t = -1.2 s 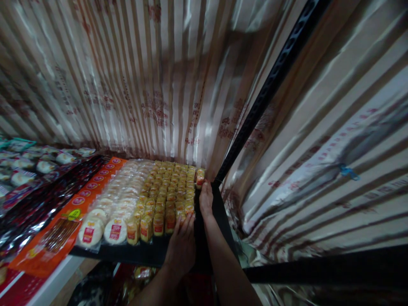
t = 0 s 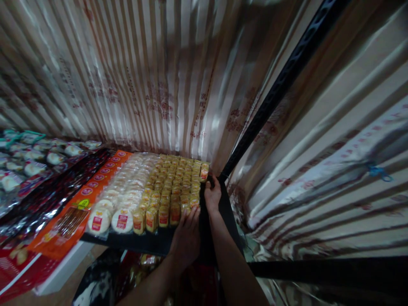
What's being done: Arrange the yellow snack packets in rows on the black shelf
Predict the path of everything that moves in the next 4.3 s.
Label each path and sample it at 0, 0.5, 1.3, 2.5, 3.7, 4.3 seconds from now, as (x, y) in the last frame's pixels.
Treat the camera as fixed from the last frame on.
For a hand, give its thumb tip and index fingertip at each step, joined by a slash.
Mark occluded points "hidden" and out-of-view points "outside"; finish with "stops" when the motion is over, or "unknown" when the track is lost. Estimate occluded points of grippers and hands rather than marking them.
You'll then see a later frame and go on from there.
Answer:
left hand: (200, 232)/(202, 215) (201, 235)/(202, 215) (189, 237)/(193, 224) (182, 247)/(185, 228) (180, 239)/(181, 221) (180, 238)/(181, 220)
right hand: (209, 182)/(212, 176) (198, 207)/(199, 199) (195, 211)/(197, 203) (194, 211)/(197, 207) (187, 235)/(178, 218) (184, 232)/(177, 217)

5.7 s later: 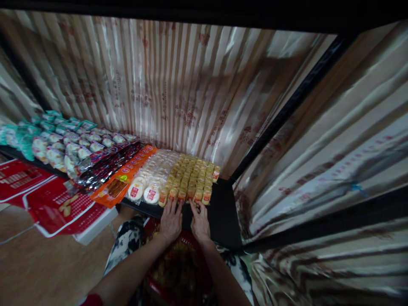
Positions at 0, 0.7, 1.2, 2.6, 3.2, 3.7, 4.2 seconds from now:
left hand: (179, 214)/(182, 201) (183, 211)/(182, 198) (184, 211)/(182, 198) (165, 210)/(169, 199) (165, 210)/(168, 199) (168, 204)/(168, 195) (166, 207)/(174, 196)
right hand: (197, 217)/(189, 200) (194, 213)/(191, 199) (195, 214)/(191, 199) (186, 216)/(178, 200) (178, 210)/(174, 196) stops

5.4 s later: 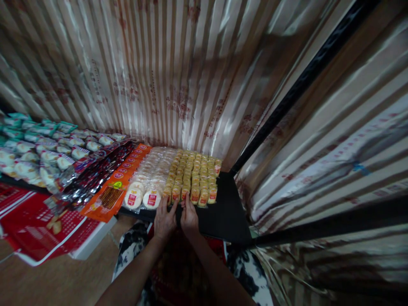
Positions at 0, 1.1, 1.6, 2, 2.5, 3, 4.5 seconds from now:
left hand: (172, 211)/(177, 200) (171, 213)/(177, 201) (187, 212)/(191, 199) (193, 215)/(197, 204) (193, 213)/(196, 201) (191, 214)/(195, 201) (200, 216)/(206, 206)
right hand: (186, 210)/(187, 193) (186, 210)/(186, 193) (192, 206)/(187, 195) (196, 212)/(192, 197) (195, 208)/(190, 193) (204, 216)/(199, 199) (215, 209)/(210, 194)

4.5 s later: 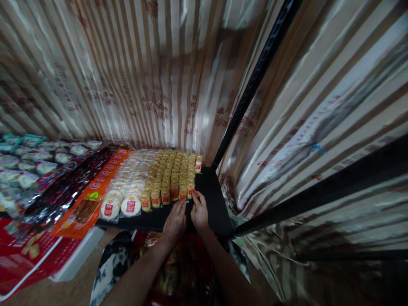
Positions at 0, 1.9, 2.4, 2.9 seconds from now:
right hand: (196, 205)/(190, 191) (180, 249)/(177, 246) (181, 247)/(179, 245) unknown

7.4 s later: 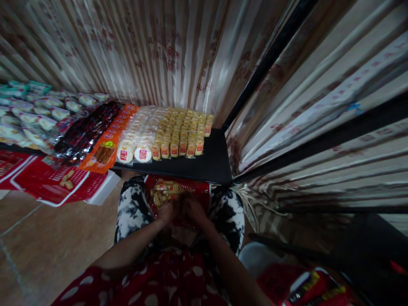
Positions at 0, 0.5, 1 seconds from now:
right hand: (187, 204)/(183, 203) (187, 203)/(184, 194) (187, 203)/(184, 198)

